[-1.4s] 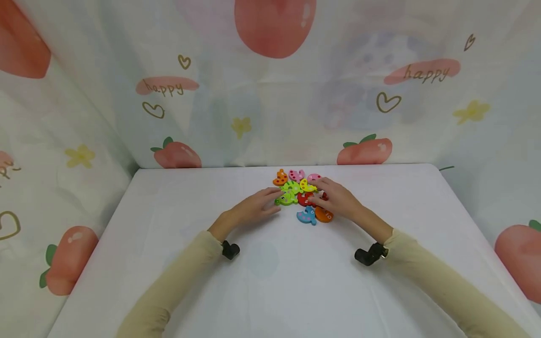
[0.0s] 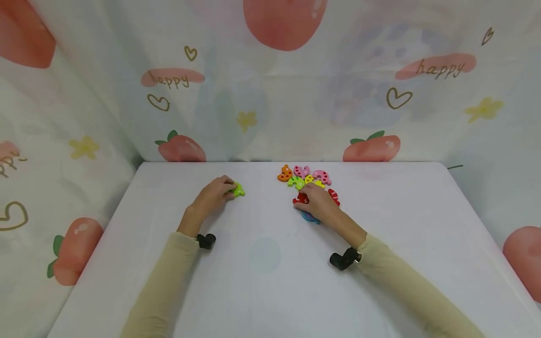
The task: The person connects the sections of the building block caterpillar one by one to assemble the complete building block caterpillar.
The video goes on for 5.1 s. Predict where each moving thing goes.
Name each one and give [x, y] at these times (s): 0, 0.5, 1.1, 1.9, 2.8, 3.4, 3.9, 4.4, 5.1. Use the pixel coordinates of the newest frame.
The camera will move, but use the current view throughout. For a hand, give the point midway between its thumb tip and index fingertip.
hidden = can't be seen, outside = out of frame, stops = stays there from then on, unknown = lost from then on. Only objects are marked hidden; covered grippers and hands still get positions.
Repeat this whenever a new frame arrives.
red caterpillar block: [301, 199] [296, 199] [246, 192] stops
right hand: [306, 200] [300, 198] [251, 191] [250, 189] [250, 191] [249, 191] [249, 192] [249, 192] [319, 208]

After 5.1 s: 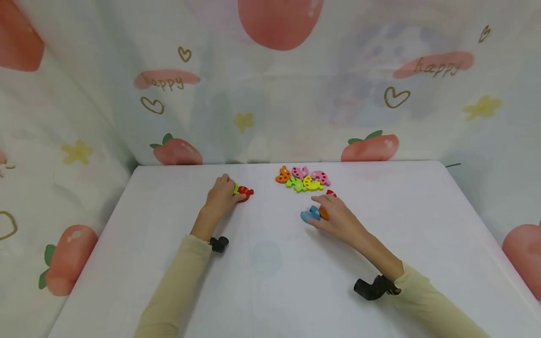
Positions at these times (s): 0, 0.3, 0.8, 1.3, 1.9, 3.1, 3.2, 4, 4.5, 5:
orange dotted caterpillar block: [283, 176] [283, 176] [283, 175] [282, 175] [267, 181] [247, 195] stops
right hand: [319, 209] [325, 205] [291, 176] [289, 177] [272, 181] [253, 194] [254, 194] [276, 184] [323, 170] [320, 168]

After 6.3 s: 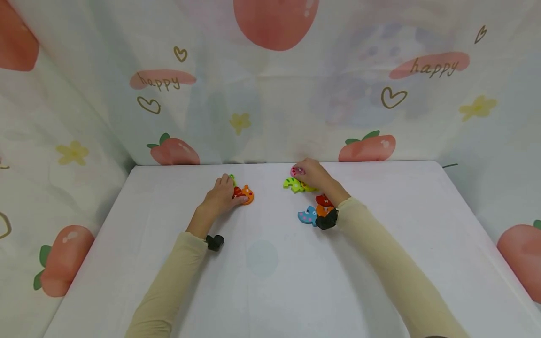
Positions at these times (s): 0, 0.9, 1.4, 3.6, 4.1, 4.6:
pink dotted caterpillar block: [297, 171] [293, 174] [291, 171] [248, 189] stops
right hand: [303, 172] [302, 172] [299, 174] [260, 185] [306, 185] [301, 193]

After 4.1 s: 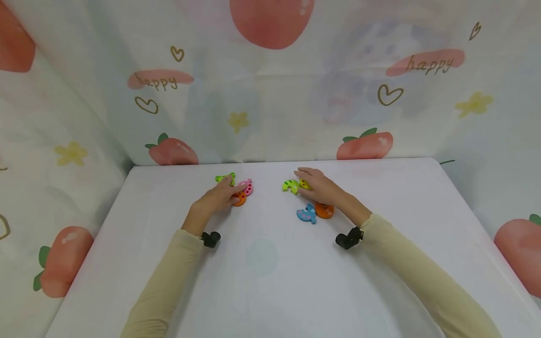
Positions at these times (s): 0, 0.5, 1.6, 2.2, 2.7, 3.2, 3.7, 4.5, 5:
green dotted caterpillar block: [291, 186] [290, 188] [290, 190] [288, 189] [269, 177] [253, 180] stops
right hand: [305, 183] [299, 191] [298, 192] [296, 191] [275, 178] [260, 179] stops

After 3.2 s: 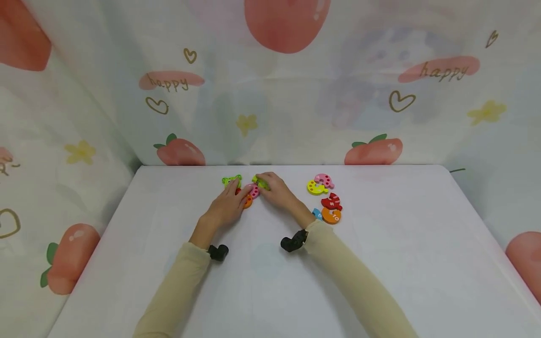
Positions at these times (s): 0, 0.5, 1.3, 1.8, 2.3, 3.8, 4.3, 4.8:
right hand: [267, 181] [267, 181] [265, 181] [265, 183] [275, 179] [325, 225] [324, 225] [319, 224]

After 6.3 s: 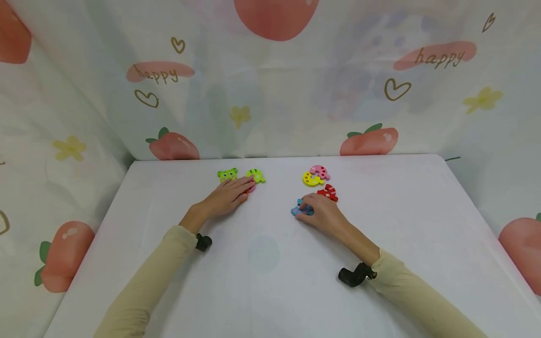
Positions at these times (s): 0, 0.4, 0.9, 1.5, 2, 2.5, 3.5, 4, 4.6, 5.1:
blue caterpillar block: [301, 208] [298, 205] [275, 185] [264, 180] [264, 181] [264, 181] [268, 183] stops
yellow dotted caterpillar block: [312, 179] [312, 179] [312, 179] [312, 179] [312, 179] [312, 179] [312, 179] [312, 180] [306, 186] [303, 187]
right hand: [307, 213] [303, 204] [280, 184] [271, 180] [271, 181] [272, 182] [342, 176] [326, 177] [311, 189] [307, 189]

